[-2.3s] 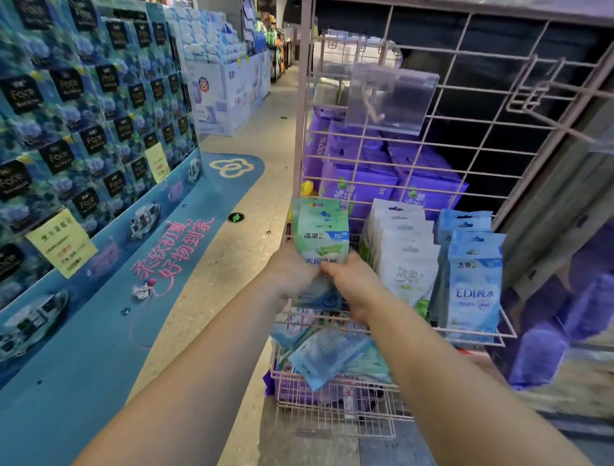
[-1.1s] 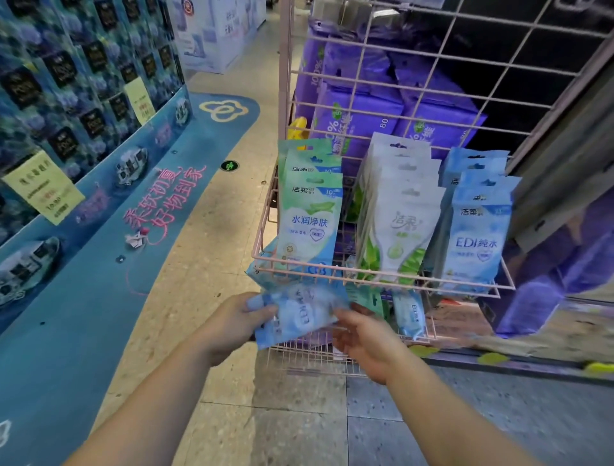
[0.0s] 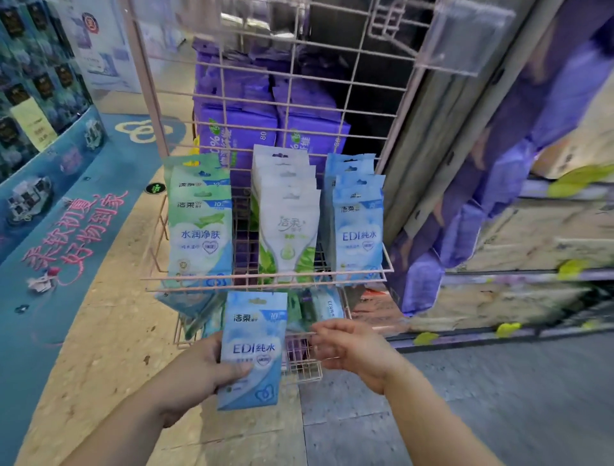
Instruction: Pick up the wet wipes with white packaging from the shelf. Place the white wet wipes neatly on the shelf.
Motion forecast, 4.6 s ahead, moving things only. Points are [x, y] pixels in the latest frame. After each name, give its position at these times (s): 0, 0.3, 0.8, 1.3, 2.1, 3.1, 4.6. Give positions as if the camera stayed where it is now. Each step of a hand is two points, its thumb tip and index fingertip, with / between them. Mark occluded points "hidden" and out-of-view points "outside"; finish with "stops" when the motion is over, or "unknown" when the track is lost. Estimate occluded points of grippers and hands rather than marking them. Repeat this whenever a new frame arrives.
blue EDI hanging wipes pack: [252, 350] [204, 347] [223, 365] [230, 382] [175, 397] [191, 388] [85, 277]
first bunch of green wipes packs: [296, 309] [296, 309] [256, 316] [240, 338] [208, 383] [245, 377] [192, 261]
left hand: [257, 369]/[260, 344] [218, 376]/[213, 341] [223, 388]/[224, 350] [238, 402]/[235, 376] [181, 396]/[186, 363] [189, 401]/[222, 381] [66, 281]/[132, 247]
right hand: [316, 335]/[310, 330] [317, 323]/[310, 317] [279, 320]/[279, 321] [297, 351]/[293, 361] [277, 299]/[277, 295] [255, 319]/[252, 325] [203, 272]/[212, 251]

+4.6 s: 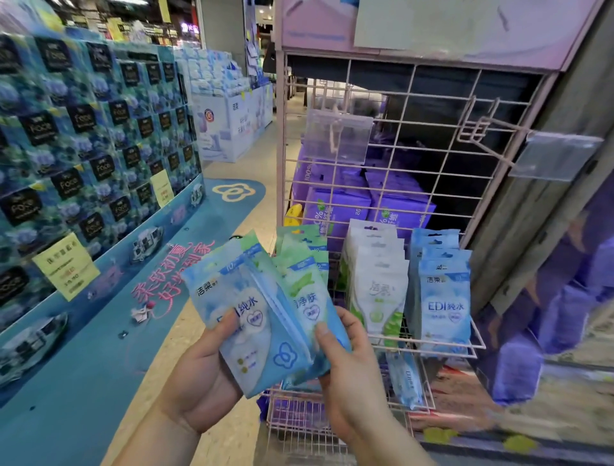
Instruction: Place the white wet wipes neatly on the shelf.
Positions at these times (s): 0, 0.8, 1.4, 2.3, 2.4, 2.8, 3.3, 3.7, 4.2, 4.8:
blue EDI hanging wipes pack: [246, 319] [263, 272] [268, 270] [260, 289] [256, 286] [374, 286] [449, 299] [447, 293] [451, 307] [451, 307]
first bunch of green wipes packs: [309, 315] [309, 277] [314, 263] [301, 279] [301, 277] [296, 282] stops
left hand: [239, 321]/[266, 298] [260, 264]/[278, 261] [267, 268]/[278, 256] [263, 277]/[270, 274] [258, 273]/[263, 267] [374, 293]/[377, 273] [455, 309]/[426, 278] [454, 315]/[436, 282] [365, 292]/[349, 262] [297, 284]/[300, 253]
right hand: [313, 325]/[320, 308] [297, 297]/[308, 280] [301, 273]/[325, 244] [306, 280]/[315, 252] [309, 288]/[318, 256] [385, 296]/[389, 274] [454, 317]/[459, 300] [451, 318]/[445, 282] [447, 321]/[449, 287] [299, 290]/[309, 252]

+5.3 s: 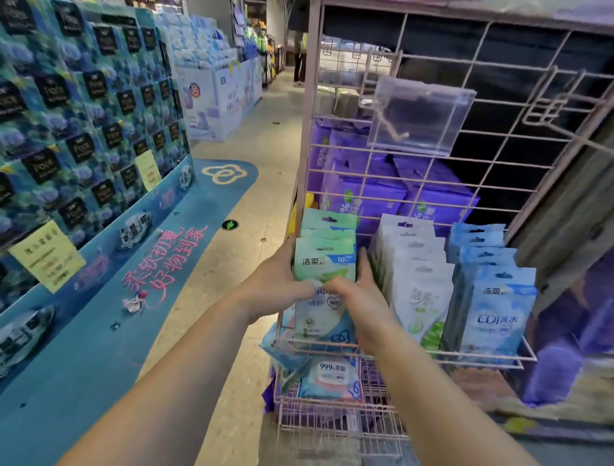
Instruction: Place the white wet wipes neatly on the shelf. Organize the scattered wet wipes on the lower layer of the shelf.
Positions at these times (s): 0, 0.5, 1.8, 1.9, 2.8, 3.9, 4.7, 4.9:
second bunch of green wipes packs: [285, 351] [285, 351] [285, 351] [285, 351] [263, 347] [361, 335] [334, 291] [331, 288]
blue and pink 99.9% wipes pack: [331, 378] [331, 378] [353, 388] [369, 391] [355, 387] hidden [332, 371] [332, 371]
left hand: [317, 290]/[320, 241] [330, 299]/[320, 250] [351, 384]/[345, 374] [349, 388]/[347, 384] [267, 348]/[268, 342] [360, 380]/[361, 346] [326, 313]/[301, 275] [334, 328]/[330, 275]
right hand: [320, 286]/[350, 242] [330, 272]/[347, 228] [364, 363]/[346, 372] [374, 367]/[360, 368] [351, 378]/[357, 380] [374, 361]/[377, 337] [316, 304]/[335, 278] [306, 301]/[322, 270]

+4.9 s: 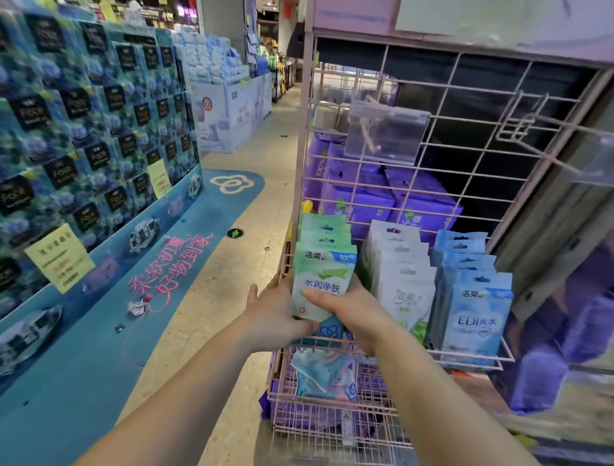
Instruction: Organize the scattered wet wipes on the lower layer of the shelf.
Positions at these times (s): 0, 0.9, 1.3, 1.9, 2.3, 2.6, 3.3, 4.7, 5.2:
second bunch of green wipes packs: [321, 288] [320, 294] [315, 303] [323, 304] [320, 310] stops
blue and pink 99.9% wipes pack: [321, 367] [321, 367] [321, 367] [321, 367] [321, 367] [320, 372] [280, 358] [320, 358] [319, 352]
left hand: [322, 324]/[321, 275] [331, 321]/[332, 274] [332, 328]/[323, 271] [313, 309]/[308, 293] [303, 360]/[257, 332] [325, 355]/[309, 356] [276, 358]/[270, 347] [313, 351]/[314, 337] [305, 340]/[291, 325]
right hand: [296, 296]/[314, 271] [304, 290]/[350, 247] [303, 301]/[351, 253] [339, 308]/[345, 304] [338, 405]/[350, 405] [327, 347]/[335, 363] [321, 392]/[339, 379] [343, 400]/[349, 373] [336, 362]/[341, 360]

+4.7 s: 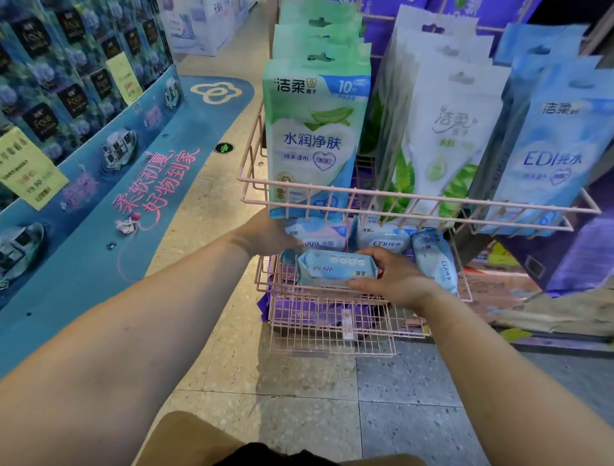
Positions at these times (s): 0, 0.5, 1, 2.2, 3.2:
blue and pink 99.9% wipes pack: [336, 268] [319, 266] [319, 263] [317, 255] [317, 255]
small blue EDI wipes pack: [384, 238] [384, 238] [384, 238] [387, 245] [381, 261]
left hand: [307, 234]/[309, 220] [297, 224]/[280, 210] [290, 234]/[280, 219] [376, 234]/[369, 240] [379, 250]/[368, 257]
right hand: [345, 285]/[352, 259] [337, 245]/[342, 247] [346, 240]/[354, 248] [425, 244]/[428, 230] [424, 260]/[399, 273]

